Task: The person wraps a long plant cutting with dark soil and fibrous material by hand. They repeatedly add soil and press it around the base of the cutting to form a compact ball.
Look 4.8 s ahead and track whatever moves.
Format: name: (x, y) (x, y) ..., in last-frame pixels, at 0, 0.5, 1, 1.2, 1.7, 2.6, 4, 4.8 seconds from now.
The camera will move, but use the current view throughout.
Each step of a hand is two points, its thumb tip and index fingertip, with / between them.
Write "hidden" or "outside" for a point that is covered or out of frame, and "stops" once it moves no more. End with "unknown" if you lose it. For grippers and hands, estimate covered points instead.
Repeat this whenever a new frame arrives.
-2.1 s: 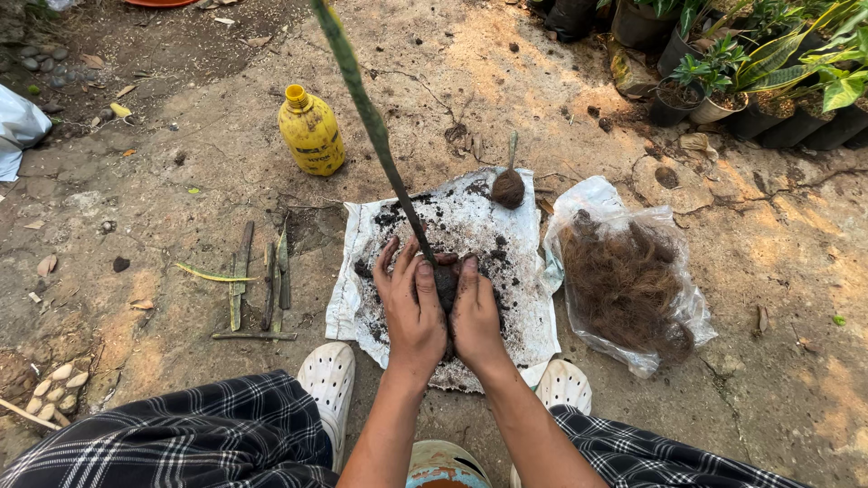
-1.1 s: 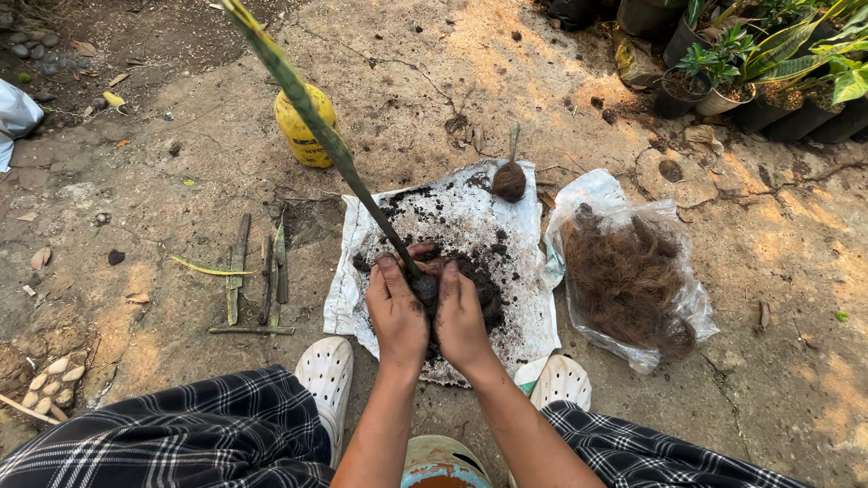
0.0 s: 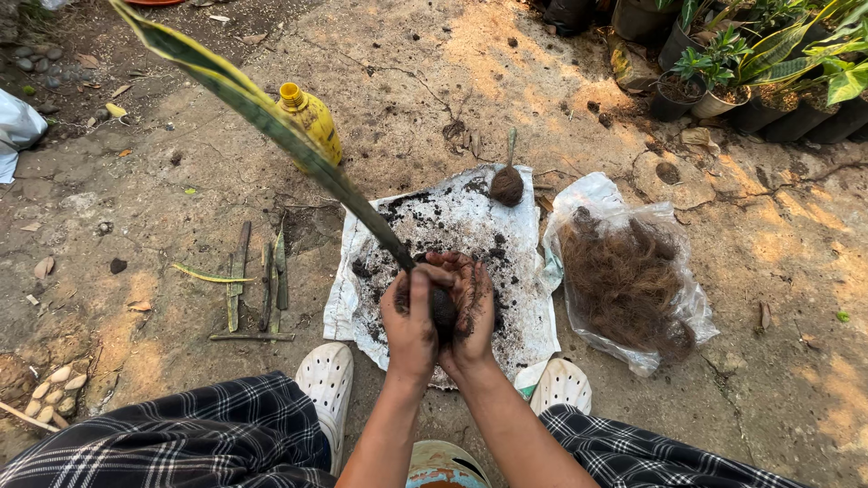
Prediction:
snake plant cutting with soil ball: (334, 180) (310, 215) (380, 168) (372, 182) (383, 174) (431, 172) (301, 198) (288, 201)
left hand: (421, 269)/(445, 277) (413, 268)/(430, 282) (420, 274)/(430, 256) (422, 265)/(447, 256) (415, 274)/(434, 262) (417, 283)/(417, 253) (331, 268)/(386, 266) (333, 263)/(377, 267)
right hand: (482, 266)/(443, 262) (491, 266)/(447, 253) (460, 267)/(422, 266) (446, 266)/(420, 271) (449, 265)/(421, 274) (471, 261)/(419, 258) (411, 330)/(415, 261) (411, 322)/(410, 255)

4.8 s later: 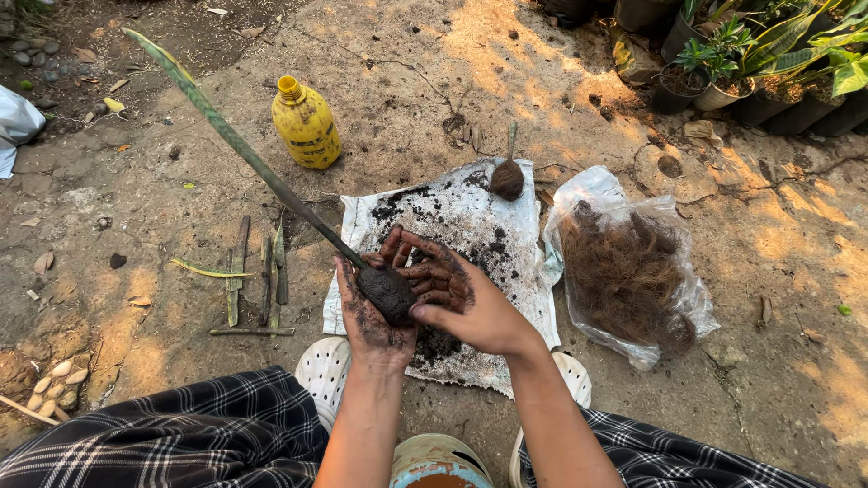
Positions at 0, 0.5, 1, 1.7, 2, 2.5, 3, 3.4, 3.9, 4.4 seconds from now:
snake plant cutting with soil ball: (286, 195) (301, 183) (314, 180) (352, 174) (354, 179) (380, 170) (352, 178) (377, 174) (380, 174) (408, 168)
left hand: (333, 257)/(377, 261) (345, 254)/(391, 258) (352, 259)/(396, 262) (367, 259)/(412, 233) (364, 265)/(424, 267) (421, 266)/(432, 255) (376, 269)/(394, 239) (414, 270)/(426, 258) (402, 273)/(424, 259) (425, 270)/(442, 258)
right hand: (411, 316)/(410, 250) (418, 312)/(415, 233) (413, 315)/(420, 232) (410, 304)/(422, 230) (466, 242)/(418, 238) (446, 260)/(418, 262) (450, 259)/(409, 264) (430, 264)/(408, 271) (442, 259)/(410, 263) (441, 260)/(416, 270)

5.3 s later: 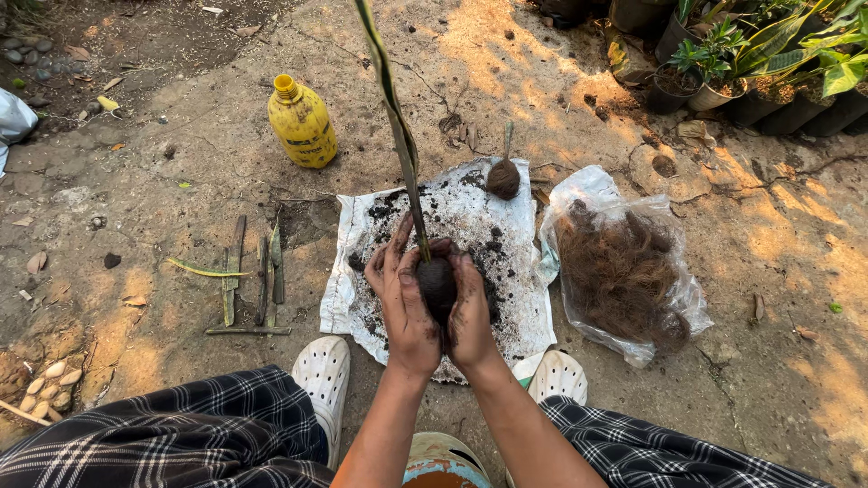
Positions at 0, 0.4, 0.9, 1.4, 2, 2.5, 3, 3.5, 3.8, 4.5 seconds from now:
snake plant cutting with soil ball: (408, 165) (383, 168) (370, 169) (376, 166) (361, 170) (310, 176) (295, 202) (299, 190) (401, 195) (369, 199)
left hand: (409, 280)/(433, 246) (399, 261)/(422, 253) (368, 259)/(413, 254) (407, 270)/(420, 255) (390, 259)/(422, 245) (368, 253)/(410, 233) (365, 253)/(382, 262) (357, 258)/(385, 261) (415, 268)/(437, 245) (405, 265)/(405, 264)
right hand: (463, 259)/(423, 255) (441, 252)/(398, 260) (443, 253)/(406, 265) (429, 261)/(407, 265) (437, 259)/(406, 260) (451, 251)/(408, 260) (492, 237)/(468, 237) (498, 275)/(497, 274) (469, 330)/(473, 328) (432, 358)/(427, 326)

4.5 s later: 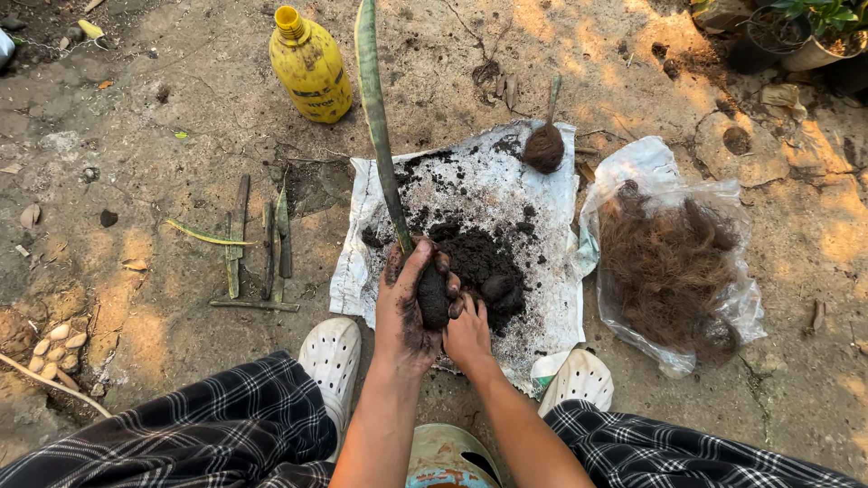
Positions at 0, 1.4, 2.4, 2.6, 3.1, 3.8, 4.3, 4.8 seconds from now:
snake plant cutting with soil ball: (385, 169) (344, 177) (352, 175) (351, 174) (361, 172) (356, 177) (351, 180) (357, 174)
left hand: (423, 249)/(423, 247) (389, 249)/(399, 251) (398, 243)/(401, 242) (397, 239)/(403, 241) (404, 237)/(410, 242) (399, 245)/(402, 246) (394, 247)/(398, 250) (401, 244)/(403, 247)
right hand: (443, 326)/(440, 293) (410, 283)/(399, 285) (460, 288)/(458, 263) (467, 280)/(460, 268) (486, 266)/(485, 263) (475, 309)/(476, 285) (483, 307)/(475, 295) (485, 290)/(477, 279)

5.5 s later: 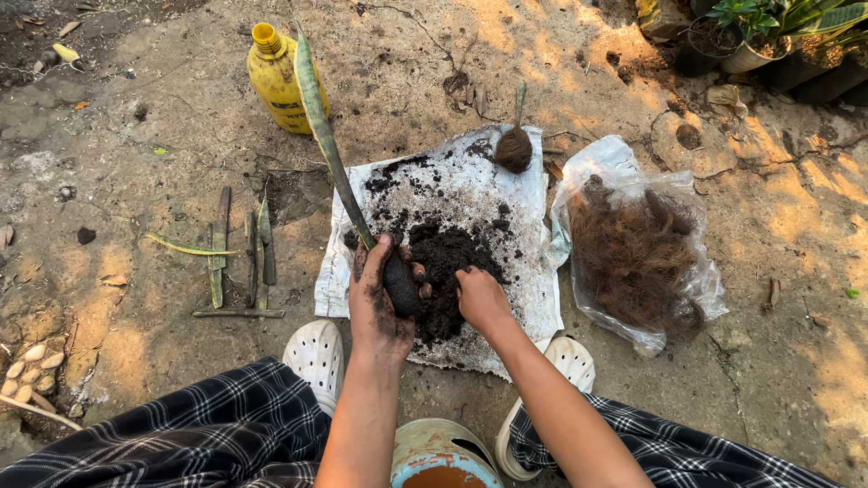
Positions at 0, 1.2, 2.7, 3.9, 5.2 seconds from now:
snake plant cutting with soil ball: (339, 179) (319, 161) (390, 155) (373, 155) (331, 167)
handful of dark soil: hidden (476, 223) (483, 254) (460, 236) (426, 261)
left hand: (383, 242)/(385, 244) (368, 229)/(368, 231) (382, 231)/(429, 223) (369, 236)/(418, 248) (405, 233)/(399, 235)
right hand: (463, 289)/(462, 283) (496, 216)/(474, 208) (495, 208)/(500, 245) (480, 232)/(457, 228) (428, 268)/(418, 245)

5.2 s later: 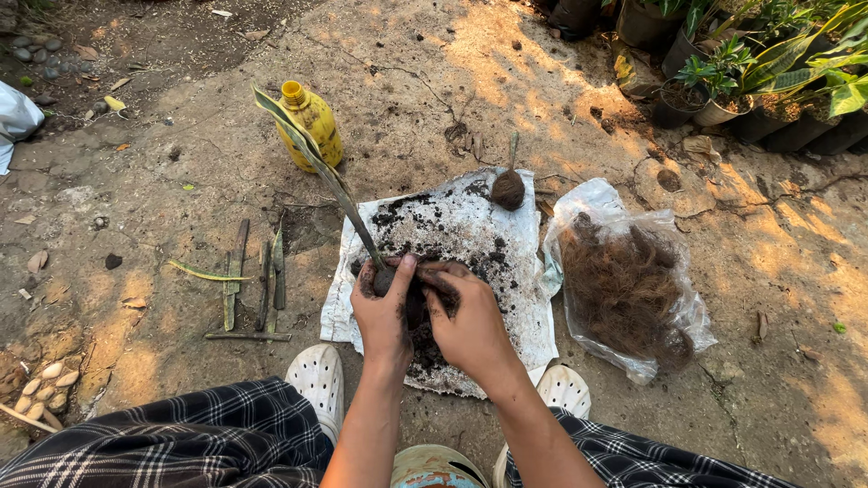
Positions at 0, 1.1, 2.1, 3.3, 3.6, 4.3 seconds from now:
snake plant cutting with soil ball: (345, 201) (294, 205) (417, 177) (451, 174) (451, 174) (399, 184)
left hand: (408, 261)/(403, 263) (368, 258)/(372, 263) (418, 273)/(432, 258) (437, 276)/(450, 263) (425, 271)/(452, 256) (410, 272)/(431, 254)
right hand: (429, 292)/(420, 272) (405, 358)/(402, 294) (454, 266)/(419, 281) (482, 272)/(441, 271) (479, 271)/(436, 279) (459, 268)/(413, 273)

